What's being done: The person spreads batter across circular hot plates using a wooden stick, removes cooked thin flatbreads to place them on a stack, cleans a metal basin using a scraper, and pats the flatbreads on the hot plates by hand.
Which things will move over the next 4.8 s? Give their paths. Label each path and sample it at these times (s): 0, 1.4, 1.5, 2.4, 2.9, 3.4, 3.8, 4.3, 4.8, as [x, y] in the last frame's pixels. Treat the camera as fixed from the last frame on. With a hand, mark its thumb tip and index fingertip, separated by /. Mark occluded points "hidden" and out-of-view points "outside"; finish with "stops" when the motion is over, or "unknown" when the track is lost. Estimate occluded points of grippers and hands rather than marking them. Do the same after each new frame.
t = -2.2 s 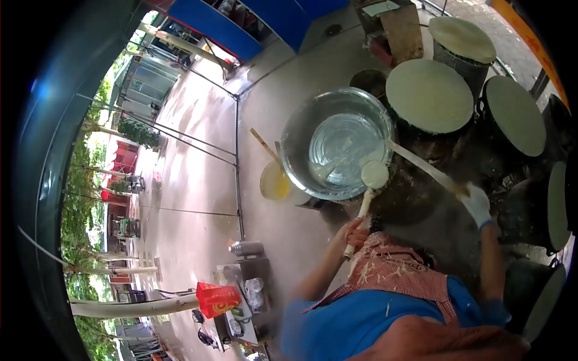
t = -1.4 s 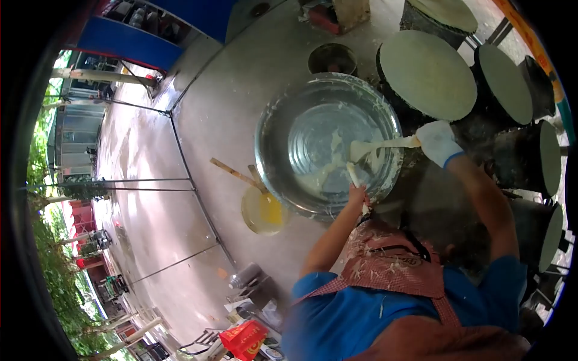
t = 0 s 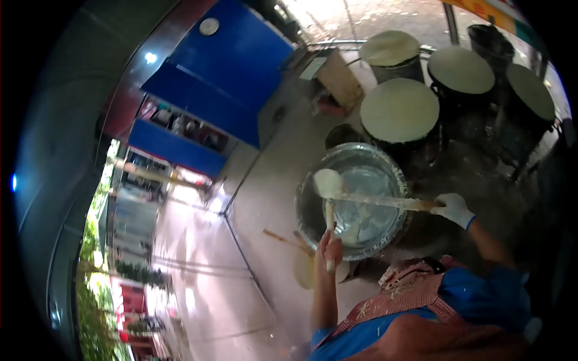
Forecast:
wooden-handled ladle: [330, 206] hidden hidden hidden hidden hidden [559, 190] [549, 187] [544, 184]

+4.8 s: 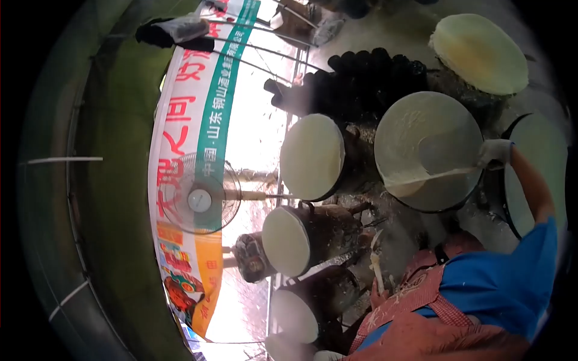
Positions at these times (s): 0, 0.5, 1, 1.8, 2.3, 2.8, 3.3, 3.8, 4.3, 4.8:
wooden-handled ladle: [375, 260] [368, 264] [340, 278] [346, 274] [378, 261] [374, 264] [357, 260] [363, 225] [398, 205] [362, 233]
long flat wooden stick: [433, 177] [467, 196] [431, 231] [465, 205] [460, 189] [461, 169] [445, 200] [480, 176] [433, 214] [390, 204]
left hand: [386, 290]/[376, 279] [373, 298]/[365, 286] [336, 305]/[342, 304] [348, 303]/[355, 295] [367, 295]/[370, 296] [370, 291]/[366, 299] [352, 287]/[354, 290] [359, 249]/[355, 258] [400, 224]/[398, 226] [359, 252]/[362, 259]
right hand: [480, 165]/[480, 165] [520, 199]/[523, 200] [440, 258]/[445, 253] [466, 237]/[469, 237] [471, 223]/[475, 222] [474, 187]/[474, 181] [459, 228]/[458, 226] [484, 200]/[488, 201] [446, 253]/[450, 248] [430, 247]/[433, 235]

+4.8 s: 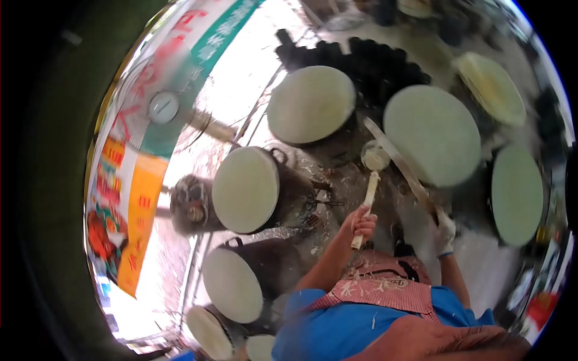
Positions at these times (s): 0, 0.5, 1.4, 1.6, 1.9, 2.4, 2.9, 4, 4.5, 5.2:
wooden-handled ladle: [373, 182] [325, 238] [294, 299] [296, 310] [298, 312] [287, 301] [286, 304] outside outside [337, 358]
long flat wooden stick: [400, 164] [362, 146] [267, 227] [249, 248] [246, 254] [176, 220] [145, 205] [162, 342] [138, 338] [190, 319]
thin round flatbread: [246, 190] [246, 190] [246, 190] [243, 191] [242, 188] [219, 184] [189, 169] [195, 311] [179, 347] [210, 337]
left hand: [363, 204]/[364, 214] [327, 255]/[328, 267] [311, 315]/[318, 322] [314, 323]/[321, 330] [316, 323]/[323, 330] [307, 310]/[314, 314] [305, 310]/[313, 314] outside [329, 359]/[329, 360] [350, 352]/[356, 350]
right hand: [433, 216]/[438, 204] [403, 180]/[405, 179] [305, 215]/[303, 205] [278, 226]/[264, 215] [256, 211]/[252, 208] [190, 180]/[189, 176] [155, 162]/[153, 159] [161, 323]/[158, 320] [153, 337]/[153, 334] [199, 316]/[199, 309]

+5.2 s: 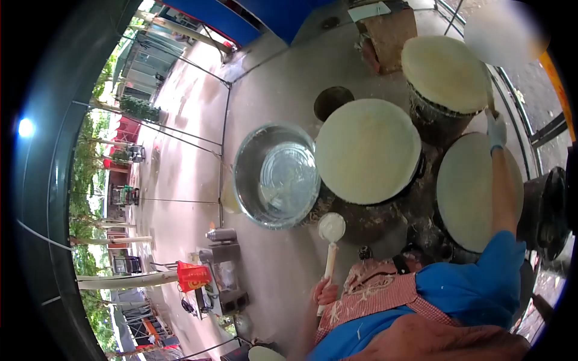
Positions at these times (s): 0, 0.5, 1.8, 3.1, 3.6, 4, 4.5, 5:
wooden-handled ladle: [331, 253] [299, 260] [280, 255] [278, 234] [269, 227] [248, 222] [262, 261] [266, 254]
long flat wooden stick: [489, 90] [418, 231] [370, 85] [369, 150] [334, 164] [344, 258] [343, 229] [348, 227]
thin round flatbread: [368, 151] [368, 151] [352, 154] [369, 150] stops
left hand: [327, 277]/[324, 290] [292, 276]/[288, 285] [279, 273]/[276, 282] [275, 250]/[272, 261] [266, 243]/[262, 251] [244, 238]/[240, 245] [255, 280]/[264, 274] [258, 279]/[264, 276]
right hand: [487, 113]/[493, 117] [426, 274]/[436, 269] [386, 147]/[395, 143] [388, 194]/[393, 185] [356, 208]/[364, 201] [375, 261]/[376, 258] [370, 220]/[373, 219] [368, 223]/[370, 221]

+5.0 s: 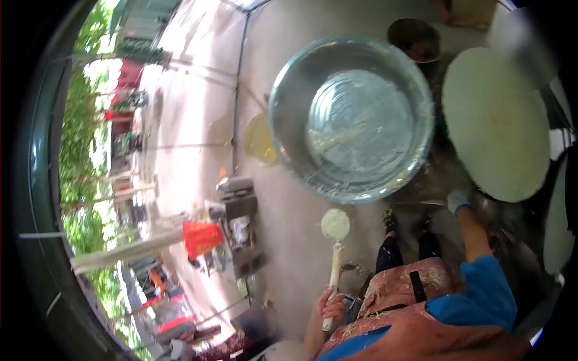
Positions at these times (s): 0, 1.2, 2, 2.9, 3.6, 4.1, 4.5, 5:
wooden-handled ladle: [338, 253] [329, 214] [326, 204] [412, 213] [408, 232] [397, 252] [362, 254] [349, 255]
long flat wooden stick: [423, 202] [533, 203] [541, 211] hidden hidden [505, 34] [501, 7] hidden
thin round flatbread: [495, 125] [495, 125] [495, 125] [495, 125] [495, 125] [499, 121] [528, 128] [544, 187]
left hand: [328, 296]/[335, 287] [308, 250]/[302, 264] [307, 237]/[300, 253] [413, 259]/[430, 242] [413, 277]/[429, 263] [402, 293]/[408, 304] [356, 295]/[360, 304] [344, 295]/[351, 295]
right hand: [449, 202]/[450, 200] [478, 193]/[487, 190] [527, 233]/[528, 225] unknown

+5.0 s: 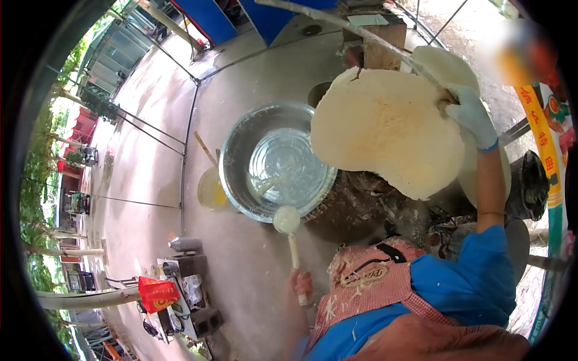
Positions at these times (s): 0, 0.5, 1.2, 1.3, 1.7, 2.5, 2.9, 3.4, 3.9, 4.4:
wooden-handled ladle: [292, 243] [317, 234] [345, 203] [344, 203] [326, 215] [270, 206] stops
long flat wooden stick: [370, 36] [423, 33] [432, 55] [428, 78] [419, 84] [302, 115] [308, 112] [312, 120] stops
thin round flatbread: [390, 129] [449, 122] [460, 68] [453, 71] [444, 77] stops
yellow plastic scraper: [219, 195] [219, 195] [219, 195] [219, 195] [219, 195] [219, 195] [219, 195] [219, 195] [202, 194] [346, 232]
left hand: [295, 268]/[300, 266] [324, 261]/[331, 249] [357, 210]/[362, 213] [356, 208]/[361, 213] [333, 236]/[335, 247] [264, 212]/[262, 217] [241, 212]/[246, 210] [210, 193]/[206, 186] [186, 191]/[190, 179] [261, 214]/[265, 218]
right hand: [444, 104]/[442, 102] [485, 85]/[483, 85] [476, 64]/[477, 62] [464, 82]/[465, 79] [453, 100]/[454, 95] [316, 145]/[322, 135] [321, 147]/[322, 134] [290, 184]/[291, 169] [199, 183]/[202, 181] [343, 235]/[348, 236]

